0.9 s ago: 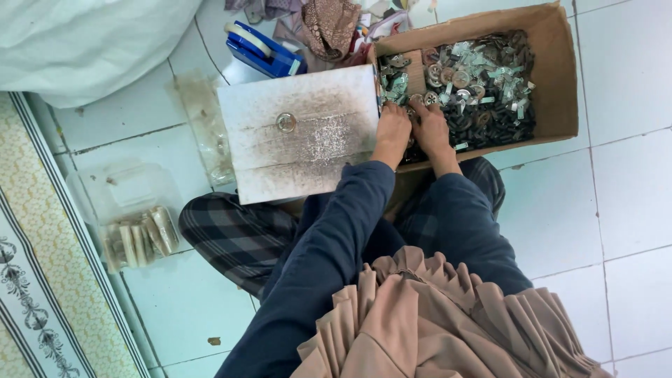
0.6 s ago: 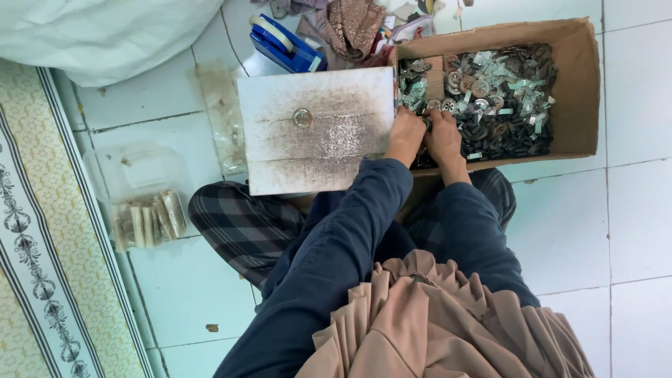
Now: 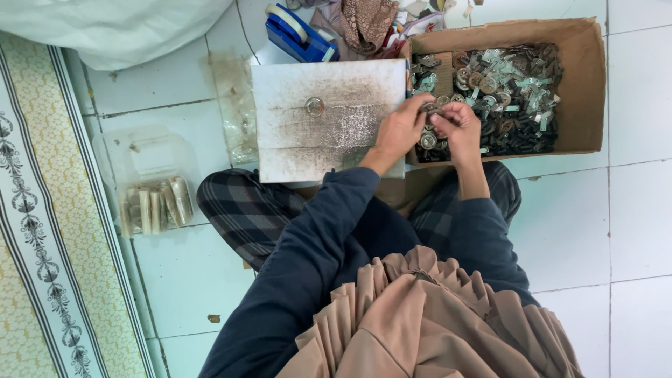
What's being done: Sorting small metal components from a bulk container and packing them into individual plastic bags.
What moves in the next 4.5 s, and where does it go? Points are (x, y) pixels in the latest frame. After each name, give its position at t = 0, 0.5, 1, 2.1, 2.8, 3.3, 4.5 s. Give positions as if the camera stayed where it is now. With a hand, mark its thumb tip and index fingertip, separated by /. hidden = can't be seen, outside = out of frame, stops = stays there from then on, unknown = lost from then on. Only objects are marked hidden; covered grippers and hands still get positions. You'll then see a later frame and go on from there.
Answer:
round silver metal disc: (426, 108) (322, 104) (325, 103) stops
round silver metal disc: (436, 112) (341, 103) stops
round silver metal disc: hidden hidden hidden hidden (438, 128) (378, 108) (359, 102)
left hand: (425, 117)/(433, 97) (323, 110)/(322, 92) (343, 103)/(342, 88) (427, 133)/(430, 131) (433, 127)/(434, 120) (372, 109)/(369, 106) (353, 125)/(362, 114)
right hand: (434, 116)/(444, 108) (340, 101)/(340, 93) (367, 94)/(370, 85) (441, 137)/(440, 136) (446, 126)/(448, 121) (382, 103)/(385, 98) (376, 112)/(384, 91)

